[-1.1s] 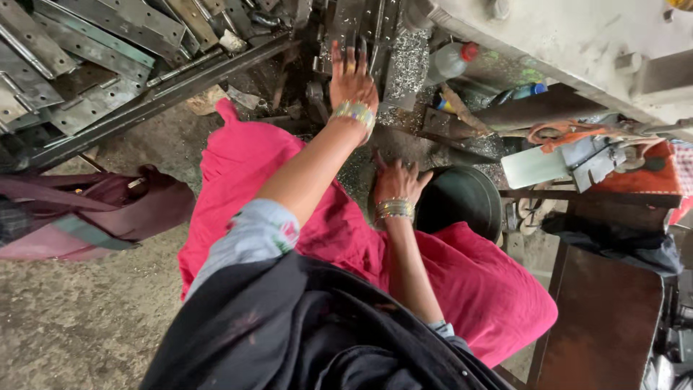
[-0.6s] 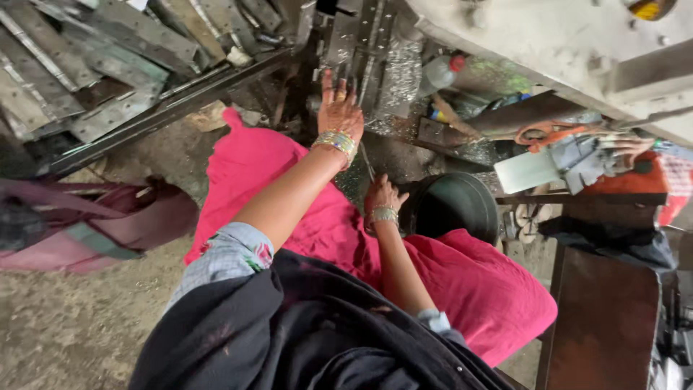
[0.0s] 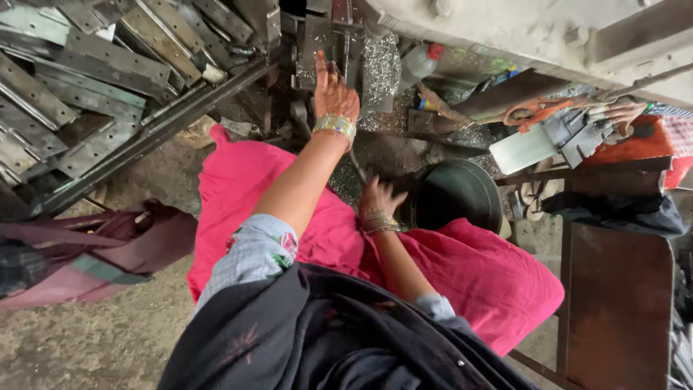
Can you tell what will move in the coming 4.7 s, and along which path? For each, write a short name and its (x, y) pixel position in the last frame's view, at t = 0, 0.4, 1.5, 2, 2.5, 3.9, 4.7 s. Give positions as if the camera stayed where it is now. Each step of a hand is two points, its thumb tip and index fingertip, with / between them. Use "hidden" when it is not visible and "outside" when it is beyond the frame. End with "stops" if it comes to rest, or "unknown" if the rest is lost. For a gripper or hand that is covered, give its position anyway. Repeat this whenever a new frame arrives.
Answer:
steel hinge with holes: (345, 60) (343, 63) (341, 32) (342, 89) (337, 94) (339, 63) (334, 47)
left hand: (345, 98)/(337, 106) (342, 104)/(332, 108) (346, 59)/(343, 53) (346, 127)/(341, 110) (377, 93)/(370, 94) (337, 104)/(328, 97) (338, 76)/(332, 79)
right hand: (373, 181)/(384, 171) (371, 186)/(377, 176) (361, 198)/(365, 179) (375, 180)/(381, 172) (369, 186)/(379, 177) (371, 191)/(383, 180) (369, 200)/(376, 194)

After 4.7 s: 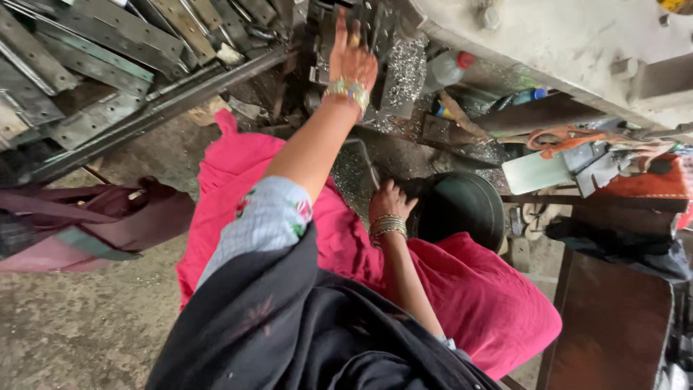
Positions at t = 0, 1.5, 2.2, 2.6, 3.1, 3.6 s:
steel hinge with holes: (363, 32) (378, 32) (378, 32) (378, 32) hidden hidden
steel hinge with holes: hidden (144, 38) (355, 55) (358, 60) (362, 53) (364, 49)
left hand: (364, 63)/(357, 66) (169, 52)/(168, 47) (365, 80)/(364, 68) (369, 96)/(362, 86) (367, 91)/(363, 81) (373, 83)/(374, 76)
right hand: (380, 194)/(387, 189) (380, 189)/(392, 186) (385, 185)/(394, 180) (393, 183)/(400, 176) (388, 190)/(397, 183) (386, 190)/(393, 176)

